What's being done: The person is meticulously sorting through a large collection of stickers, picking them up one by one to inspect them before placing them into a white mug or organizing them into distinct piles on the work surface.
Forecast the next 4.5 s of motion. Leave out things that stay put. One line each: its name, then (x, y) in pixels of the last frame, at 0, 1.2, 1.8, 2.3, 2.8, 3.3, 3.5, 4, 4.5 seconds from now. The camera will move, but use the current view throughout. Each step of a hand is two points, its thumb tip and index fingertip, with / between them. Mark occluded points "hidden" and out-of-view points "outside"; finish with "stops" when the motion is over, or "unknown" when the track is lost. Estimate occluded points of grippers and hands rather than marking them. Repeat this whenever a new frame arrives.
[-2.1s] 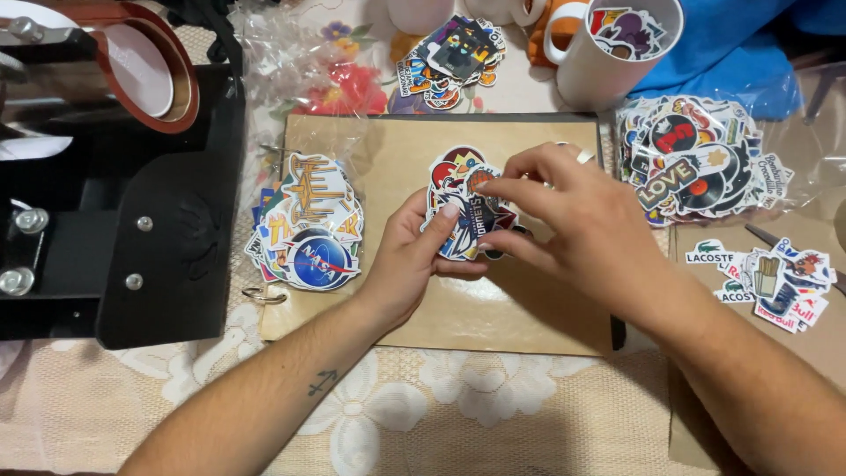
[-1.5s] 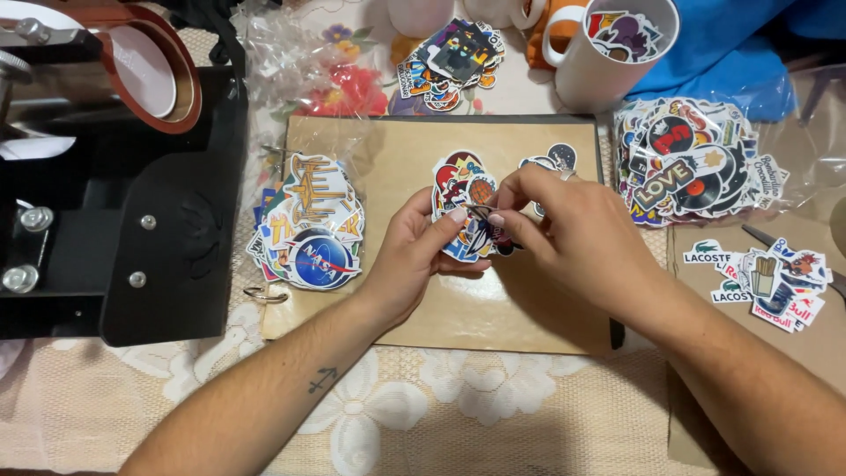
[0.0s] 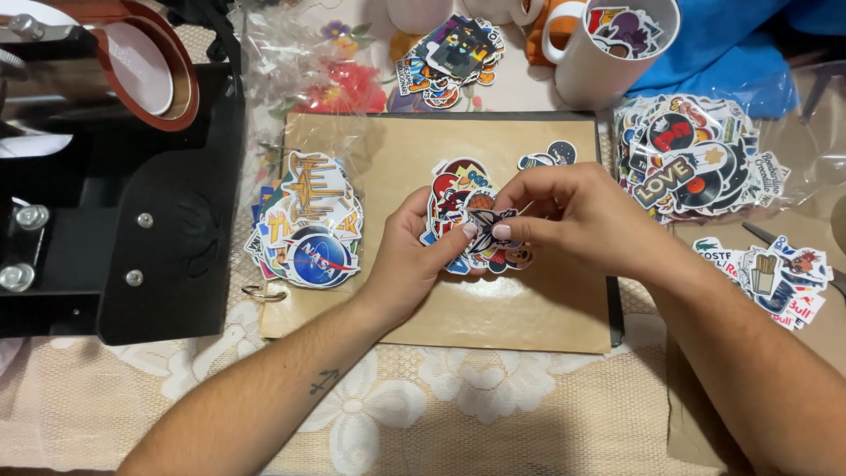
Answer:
dark Hornets logo sticker: (490, 230) (525, 217) (553, 198) (553, 198) (553, 198) hidden hidden hidden hidden
small blue and yellow sticker: hidden (503, 247) (502, 244) (489, 243) (571, 191) hidden hidden hidden hidden
basketball and hoop sticker: (480, 205) (473, 210) (473, 206) (469, 200) (471, 203) (475, 204) (484, 189) (548, 179) hidden
Minnie Mouse sticker: (516, 255) (521, 248) (521, 241) (516, 239) (512, 237) (502, 237) (508, 240) (506, 234) (503, 234)
left hand: (474, 227)/(470, 202) (474, 230)/(466, 202) (473, 225)/(464, 197) (463, 218)/(458, 190) (466, 221)/(461, 190) (477, 227)/(464, 199) (482, 236)/(467, 200) (478, 235)/(462, 199) (484, 247)/(468, 204)
right hand: (495, 235)/(495, 223) (541, 215)/(534, 205) (546, 153)/(560, 141) (497, 243)/(512, 236) (561, 163)/(564, 165) (501, 220)/(508, 201) (506, 214)/(503, 199) (509, 195)/(521, 173) (494, 230)/(474, 205)

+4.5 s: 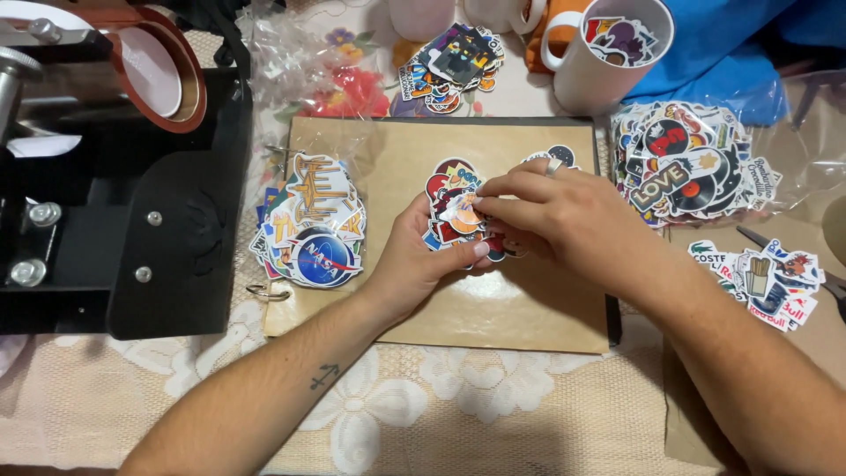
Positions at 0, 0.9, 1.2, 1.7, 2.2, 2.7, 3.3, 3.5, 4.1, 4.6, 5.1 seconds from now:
orange Lakers logo sticker: (464, 214) (532, 189) (523, 186) (520, 182) (509, 193) (504, 195) (540, 176) stops
Minnie Mouse sticker: (505, 235) (500, 234) (504, 240) (505, 243) (505, 247) (505, 249) (504, 244) (507, 246) (508, 240) (560, 178) (564, 181)
navy lettered team logo sticker: hidden (473, 206) (477, 211) (476, 213) (480, 219) (483, 222) (479, 216) (482, 218) (480, 210) (479, 211) (488, 218)
left hand: (486, 248)/(470, 206) (480, 241)/(464, 202) (484, 245)/(469, 206) (483, 247)/(471, 210) (486, 251)/(478, 227) (488, 251)/(485, 239) (481, 250)/(480, 239) (484, 252)/(484, 236) stops
right hand: (496, 230)/(476, 207) (567, 189)/(548, 181) (540, 198)/(539, 188) (534, 191)/(529, 182) (521, 197)/(501, 175) (513, 201)/(502, 182) (566, 188)/(547, 177) (533, 195)/(523, 164) (551, 189)/(556, 187) (573, 174)/(572, 164) (502, 250)/(482, 221)

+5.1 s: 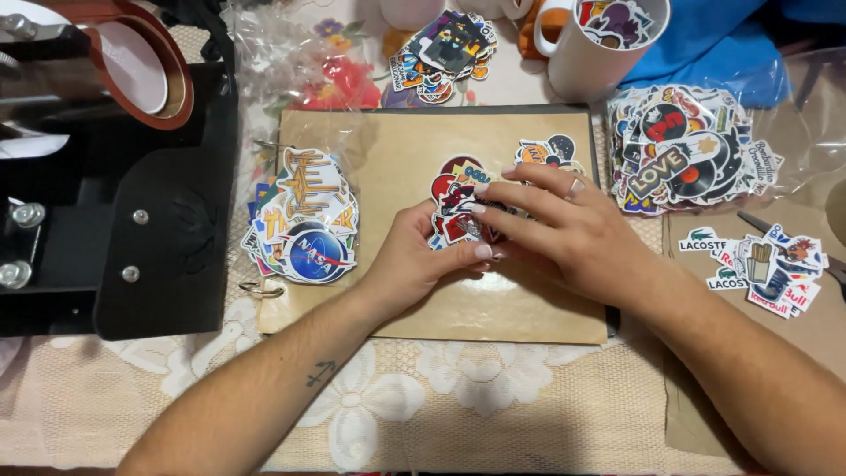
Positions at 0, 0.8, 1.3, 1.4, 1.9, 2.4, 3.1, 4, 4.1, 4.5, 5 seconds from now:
stack of assorted stickers: (463, 204) (469, 218) (473, 220) (474, 219) (467, 215) (462, 215) (464, 210) (454, 208) (454, 208) (452, 208) (450, 215)
navy lettered team logo sticker: (484, 209) (501, 214) (562, 170) (556, 164) (563, 163) (563, 163) hidden hidden hidden hidden hidden
red backboard and basketball sticker: hidden hidden (489, 227) (490, 227) (488, 223) (490, 220) (550, 168) stops
round blue Warriors sticker: hidden hidden hidden hidden hidden hidden (489, 218) (492, 234) (489, 237) (482, 243) (729, 245)
round green Celtics sticker: hidden hidden hidden hidden hidden hidden (502, 208) (488, 210) (488, 209) (483, 212) (484, 222)
left hand: (489, 249)/(480, 224) (492, 248)/(486, 225) (491, 238)/(486, 220) (491, 238)/(487, 220) (485, 236)/(480, 213) (484, 247)/(479, 218) (484, 237)/(479, 209) (474, 224)/(471, 210) (471, 223)/(467, 209) (469, 219)/(465, 213) (469, 228)/(470, 216)
right hand: (499, 242)/(478, 212) (508, 232)/(510, 231) (561, 178)/(562, 175) (562, 166)/(569, 166) (499, 263)/(507, 235) (510, 241)/(509, 237) (516, 227)/(514, 207) (498, 232)/(499, 229) (503, 237)/(503, 236) (501, 246)/(493, 242) (763, 247)/(768, 206)

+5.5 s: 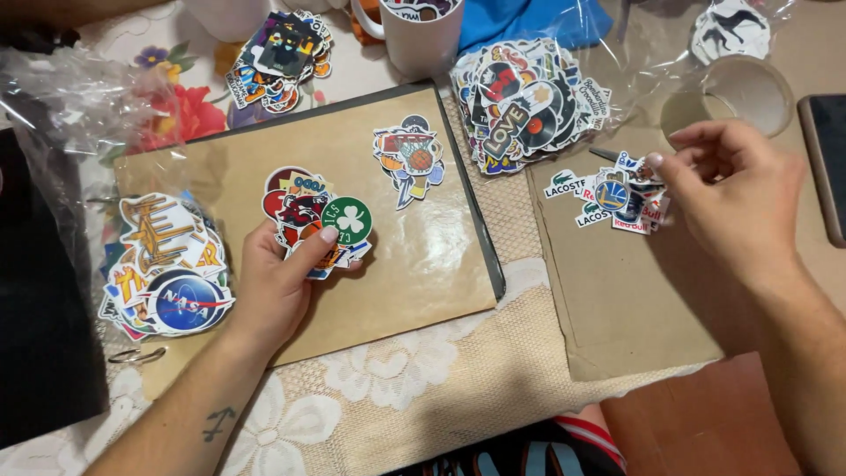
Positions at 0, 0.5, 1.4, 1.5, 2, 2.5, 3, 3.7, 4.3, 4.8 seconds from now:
stack of assorted stickers: (313, 221) (318, 222) (323, 220) (323, 221) (322, 211) (300, 208) (305, 202) (312, 202) (310, 212) (316, 212)
round green Celtics sticker: (346, 219) (353, 220) (359, 217) (357, 218) (381, 146) (406, 159) stops
orange team logo sticker: hidden hidden hidden hidden (336, 230) (325, 230) (330, 219) (335, 218) (474, 203) (582, 199)
left hand: (333, 233)/(335, 220) (338, 233)/(340, 222) (341, 233)/(343, 221) (340, 232)/(344, 227) (329, 223)/(342, 206) (313, 215)/(329, 209) (310, 207)/(328, 213) (316, 208)/(334, 205) (313, 210)/(325, 212) (317, 215)/(333, 211)
right hand: (655, 156)/(676, 141) (637, 135)/(643, 126) (462, 224)/(457, 213) (376, 249)/(367, 227) (389, 140)/(390, 135) (318, 238)/(310, 207) (335, 227)/(330, 211) (337, 233)/(335, 220) (488, 203)/(467, 155) (596, 195)/(596, 165)

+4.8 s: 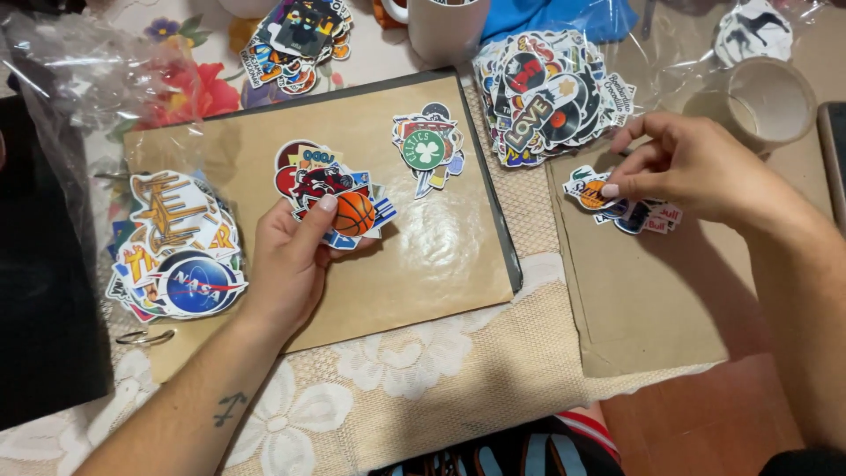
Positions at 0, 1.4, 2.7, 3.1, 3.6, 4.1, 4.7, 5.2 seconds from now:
stack of assorted stickers: (329, 196) (334, 194) (329, 192) (320, 204) (324, 189) (318, 181) (328, 186) (328, 189)
orange basketball sticker: (352, 213) (378, 197) (416, 144) stops
blue and white rectangular sticker: (382, 212) (366, 228) (380, 187) (606, 186) (624, 191) stops
white sticker with blue letters: hidden hidden (348, 211) (351, 216) (350, 217) (337, 206) (354, 209) (397, 127)
left hand: (331, 198)/(346, 195) (365, 223)/(357, 200) (357, 215)/(351, 201) (351, 221)/(344, 209) (331, 202)/(342, 190) (327, 197)/(341, 182) (340, 202)/(342, 193) (338, 205)/(342, 193)
right hand: (610, 190)/(612, 160) (382, 188)/(394, 185) (393, 184)/(396, 167) (614, 183)/(608, 163) (446, 194)/(458, 183) (343, 216)/(342, 183) (371, 191)/(358, 180) (419, 114)/(408, 97)

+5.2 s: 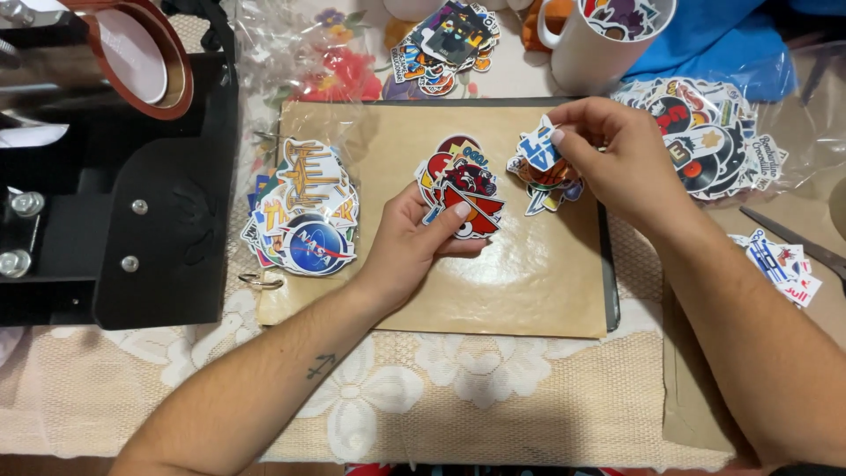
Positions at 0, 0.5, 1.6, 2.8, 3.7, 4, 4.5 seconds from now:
red Elmo sticker: (473, 216) (477, 216) (481, 193) (538, 151) (527, 143) stops
dark red Raptors sticker: (469, 181) (470, 180) hidden (466, 187) (473, 180) (540, 151) hidden
left hand: (468, 205)/(469, 194) (468, 208)/(470, 185) (448, 181)/(464, 182) (459, 209)/(466, 186) (460, 221)/(468, 191) (460, 218)/(467, 186) (460, 204)/(463, 182)
right hand: (559, 138)/(551, 119) (537, 136)/(562, 117) (504, 187)/(495, 174) (514, 163)/(526, 137) (498, 195)/(485, 179) (567, 162)/(575, 178) (483, 223)/(476, 174)

